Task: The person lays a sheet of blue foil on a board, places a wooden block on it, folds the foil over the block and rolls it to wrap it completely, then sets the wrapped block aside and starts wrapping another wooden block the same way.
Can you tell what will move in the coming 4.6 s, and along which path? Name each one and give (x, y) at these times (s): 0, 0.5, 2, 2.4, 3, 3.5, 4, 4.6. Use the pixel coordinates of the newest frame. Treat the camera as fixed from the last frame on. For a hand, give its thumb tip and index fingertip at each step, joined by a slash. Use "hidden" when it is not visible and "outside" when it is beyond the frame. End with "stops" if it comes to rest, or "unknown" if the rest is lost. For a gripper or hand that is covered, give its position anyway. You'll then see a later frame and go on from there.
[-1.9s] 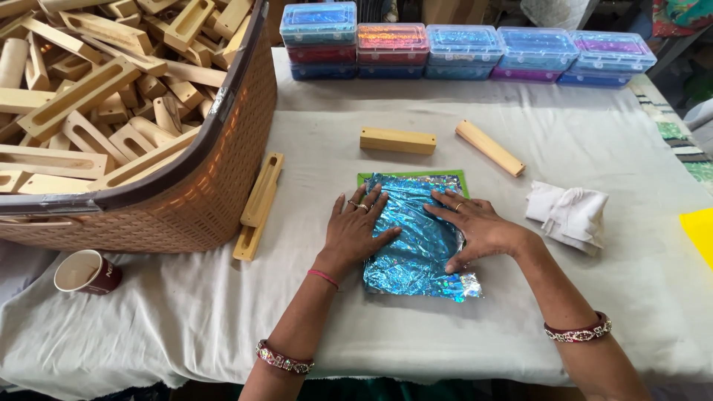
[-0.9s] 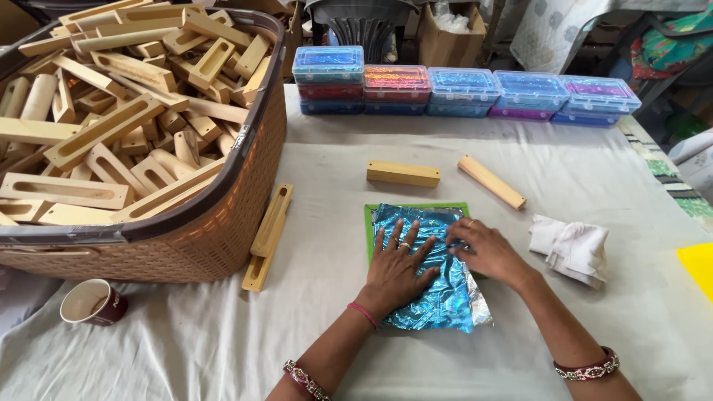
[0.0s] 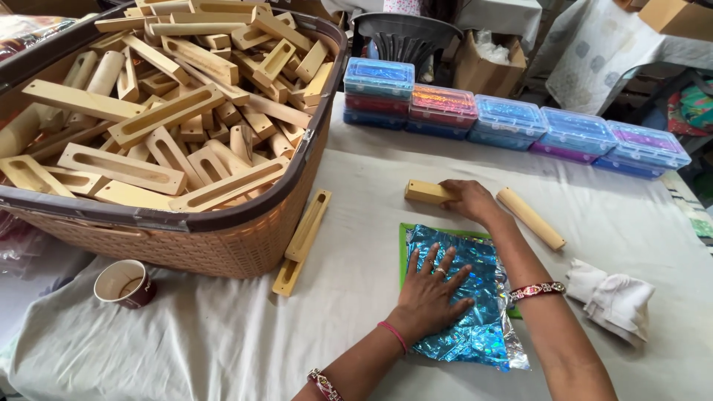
rectangular wooden block: (439, 195) (461, 200) (458, 244) (456, 247) (456, 245) (454, 244) (455, 245) (454, 251)
left hand: (472, 301)/(470, 264) (472, 298)/(469, 263) (427, 274)/(419, 247) (410, 244)/(405, 227) (417, 259)/(414, 235) (418, 261)/(414, 240) (417, 263)/(414, 239) (413, 257)/(410, 234)
right hand: (441, 207)/(442, 184) (462, 218)/(468, 191) (461, 263)/(466, 235) (460, 265)/(462, 237) (456, 260)/(462, 236) (456, 263)/(458, 236) (458, 263)/(458, 237) (458, 269)/(454, 241)

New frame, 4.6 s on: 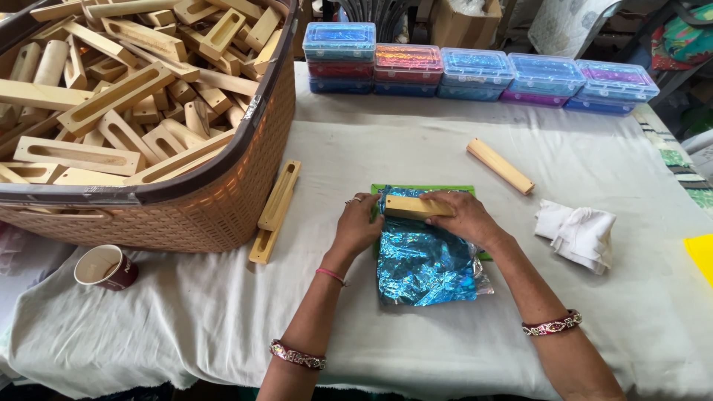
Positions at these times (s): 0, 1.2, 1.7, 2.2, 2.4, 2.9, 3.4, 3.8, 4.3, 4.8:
left hand: (382, 217)/(379, 195) (375, 196)/(372, 187) (388, 192)/(380, 189) (385, 192)/(382, 189) (387, 193)/(384, 189) (383, 189)/(382, 190) stops
right hand: (426, 224)/(420, 197) (457, 226)/(450, 197) (471, 196)/(470, 186) (442, 225)/(438, 196) (442, 224)/(438, 197) (440, 223)/(435, 196) (438, 226)/(434, 200) (437, 226)/(433, 199) (437, 226)/(434, 199) (459, 205)/(455, 187)

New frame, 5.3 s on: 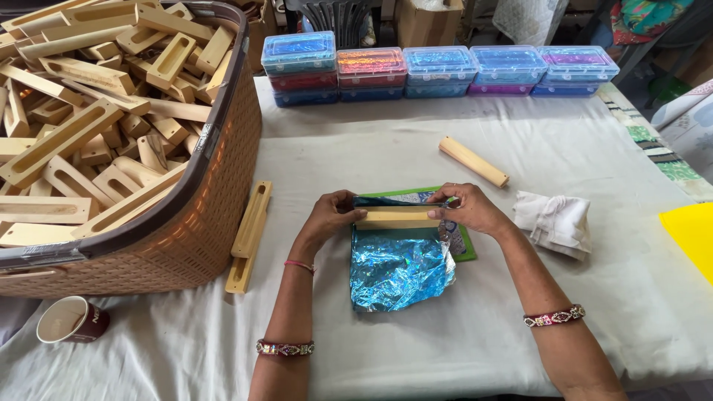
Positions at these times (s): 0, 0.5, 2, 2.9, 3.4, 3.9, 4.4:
rectangular wooden block: (398, 217) (396, 219) (396, 222) (394, 231) (397, 228) (398, 228) (395, 221)
left hand: (366, 213)/(363, 205) (361, 214)/(359, 210) (359, 226)/(354, 223) (373, 232)/(354, 206) (372, 238)/(361, 214) (370, 240)/(361, 218) (378, 238)/(364, 199)
right hand: (429, 216)/(428, 203) (428, 215)/(429, 208) (420, 213)/(419, 200) (421, 242)/(417, 214) (429, 245)/(423, 211) (426, 240)/(421, 212) (420, 235)/(418, 207)

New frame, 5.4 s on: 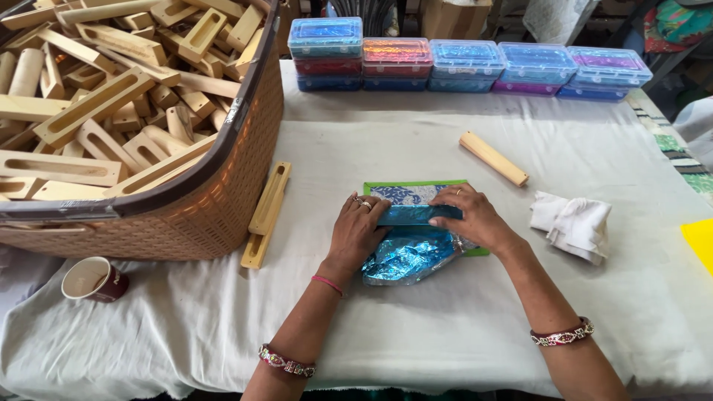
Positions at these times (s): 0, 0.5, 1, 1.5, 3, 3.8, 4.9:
shiny blue foil sheet: (412, 242) (407, 243) (405, 237) (403, 235) (398, 226) stops
rectangular wooden block: (416, 216) (406, 223) (408, 218) (403, 222) (397, 221) stops
left hand: (387, 228)/(388, 202) (385, 240)/(372, 193) (377, 231)/(379, 207) (353, 230)/(352, 195) (358, 231)/(361, 197) (367, 240)/(363, 219) (352, 230)/(348, 233)
right hand: (430, 226)/(432, 206) (428, 237)/(434, 215) (421, 228)/(422, 208) (424, 228)/(419, 207) (417, 234)/(420, 209) (416, 245)/(419, 214) (416, 241)/(418, 213)

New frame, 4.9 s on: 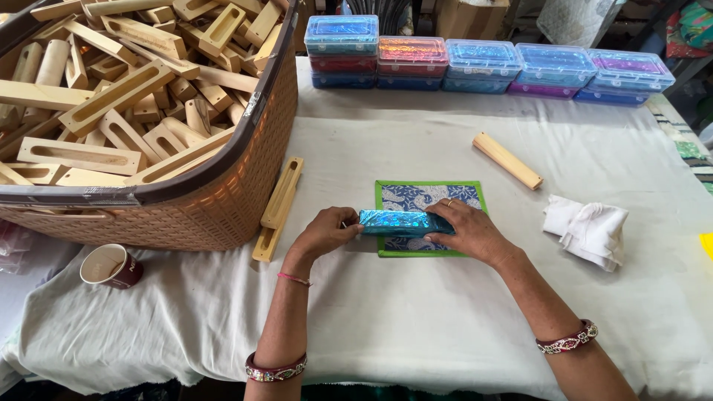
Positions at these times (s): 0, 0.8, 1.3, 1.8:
shiny blue foil sheet: (404, 224) (422, 222) (400, 224) (390, 227)
rectangular wooden block: (404, 223) (422, 222) (400, 224) (390, 227)
left hand: (362, 227)/(358, 230) (387, 234)/(386, 198) (389, 235)/(387, 199) (390, 230)/(376, 188)
right hand: (425, 240)/(429, 213) (448, 248)/(446, 207) (412, 242)/(413, 202) (423, 241)/(418, 204)

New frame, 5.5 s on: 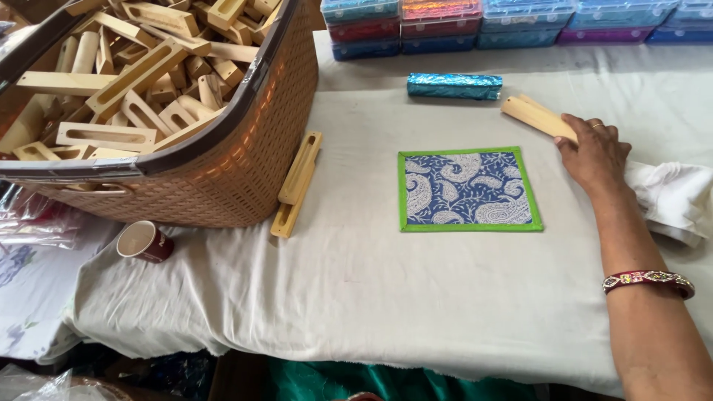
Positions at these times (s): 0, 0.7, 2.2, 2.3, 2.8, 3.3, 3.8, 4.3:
rounded pale wooden block: (546, 120) (540, 126) (438, 188) (437, 187) (440, 189) (447, 189) (446, 189) (447, 174)
left hand: outside/(581, 381) (411, 182)/(402, 160) (413, 204)/(416, 162) (412, 204)/(416, 163) (415, 202)/(417, 178) (413, 201)/(416, 179) (415, 202)/(417, 180) (415, 190)/(416, 165)
right hand: (557, 141)/(566, 119) (554, 147)/(566, 123) (479, 210)/(474, 185) (477, 209)/(473, 184) (477, 213)/(471, 182) (502, 213)/(493, 179) (500, 213)/(492, 185) (497, 192)/(491, 168)

